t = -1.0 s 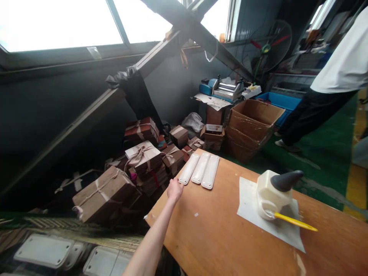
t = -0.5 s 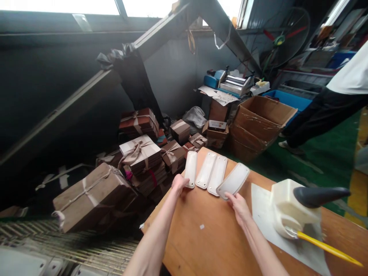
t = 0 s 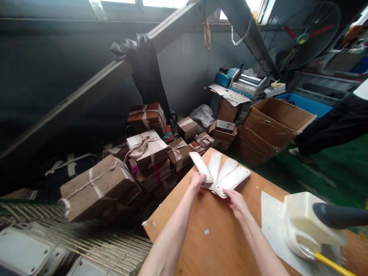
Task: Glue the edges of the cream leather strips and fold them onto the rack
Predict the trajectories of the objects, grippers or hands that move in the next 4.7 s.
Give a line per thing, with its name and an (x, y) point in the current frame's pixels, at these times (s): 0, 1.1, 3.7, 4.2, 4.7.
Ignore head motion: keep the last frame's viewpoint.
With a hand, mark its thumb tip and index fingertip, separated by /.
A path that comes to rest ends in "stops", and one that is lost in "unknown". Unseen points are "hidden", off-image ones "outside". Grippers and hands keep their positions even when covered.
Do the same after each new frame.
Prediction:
cream leather strip: (201, 166) (207, 173) outside stops
cream leather strip: (214, 167) (218, 173) outside outside hidden
cream leather strip: (234, 180) (238, 189) hidden hidden hidden
left hand: (206, 173)/(205, 177) (217, 181)/(216, 181) outside outside unknown
right hand: (222, 189)/(224, 190) (231, 194)/(232, 185) unknown

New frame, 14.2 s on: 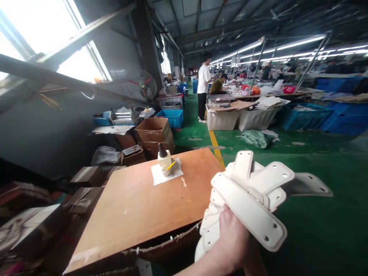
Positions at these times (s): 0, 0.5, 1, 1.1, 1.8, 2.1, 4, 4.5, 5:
bunch of cream leather strips: (244, 199) (195, 183) (192, 186) (192, 187) (191, 187) (189, 182) stops
cream leather strip: hidden hidden (211, 181) (211, 181) (217, 186) (219, 187) (150, 171) stops
cream leather strip: hidden hidden hidden hidden (191, 195) (190, 197) (149, 166) (145, 178) (145, 174)
left hand: (250, 207)/(249, 198) (203, 185)/(202, 189) (200, 195)/(202, 182) (202, 201)/(201, 184) (198, 200)/(197, 190) (192, 199)/(194, 196) (147, 159)/(150, 163) (145, 171)/(142, 170) (142, 184)/(141, 183)

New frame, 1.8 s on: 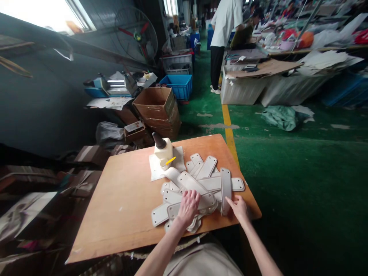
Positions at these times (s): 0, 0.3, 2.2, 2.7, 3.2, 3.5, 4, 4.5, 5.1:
bunch of cream leather strips: (193, 190) (190, 183) stops
cream leather strip: (226, 191) (228, 196) (148, 166) stops
cream leather strip: (191, 204) (190, 207) (142, 157) (139, 169) stops
cream leather strip: hidden hidden hidden hidden (145, 181) (126, 174) (128, 169) stops
cream leather strip: hidden hidden hidden hidden (139, 201) (124, 191) (116, 174) (119, 171) (120, 172)
left hand: (199, 211)/(199, 199) (192, 210)/(195, 206) (139, 150)/(144, 153) (139, 161)/(136, 159) (135, 178)/(135, 176) (116, 177)/(127, 177) (110, 170)/(115, 170) (113, 170)/(112, 170) (170, 196)/(173, 195)

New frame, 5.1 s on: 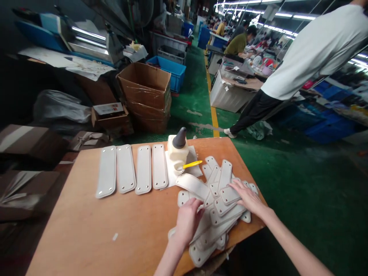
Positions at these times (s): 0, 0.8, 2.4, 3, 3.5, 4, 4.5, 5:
cream leather strip: hidden hidden (189, 213) (78, 186) (88, 176) stops
cream leather strip: hidden hidden (208, 180) (164, 206) (115, 234) outside outside (46, 273)
cream leather strip: hidden hidden (220, 192) (174, 217) (126, 244) outside (82, 261) (80, 258)
cream leather strip: hidden hidden hidden hidden hidden hidden (190, 234) (196, 229)
cream leather strip: hidden hidden hidden hidden hidden hidden (219, 224) (230, 217)
right hand: (240, 201)/(228, 187) (238, 188)/(235, 180) (218, 194)/(213, 185) unknown

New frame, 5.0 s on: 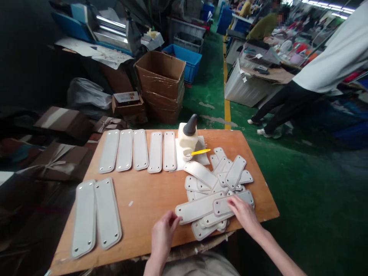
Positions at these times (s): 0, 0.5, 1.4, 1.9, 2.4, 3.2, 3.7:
cream leather strip: (198, 208) (207, 204) (131, 218) (122, 219) (123, 207) (121, 211) (121, 211)
cream leather strip: hidden hidden (199, 191) (162, 204) (136, 212) (140, 202) (139, 209)
cream leather strip: (232, 202) (242, 204) (202, 186) (170, 201) (144, 217) (161, 204) (161, 204)
left hand: (178, 216)/(176, 222) (200, 210)/(201, 209) (131, 219)/(126, 217) (118, 224)/(113, 219) (126, 219)/(128, 209) (143, 213)/(144, 205) (215, 191)/(215, 177)
right hand: (228, 206)/(225, 205) (242, 206)/(238, 202) (203, 186)/(205, 187) (169, 198)/(171, 192) (142, 208)/(145, 206) (191, 206)/(184, 197) (237, 182)/(230, 170)

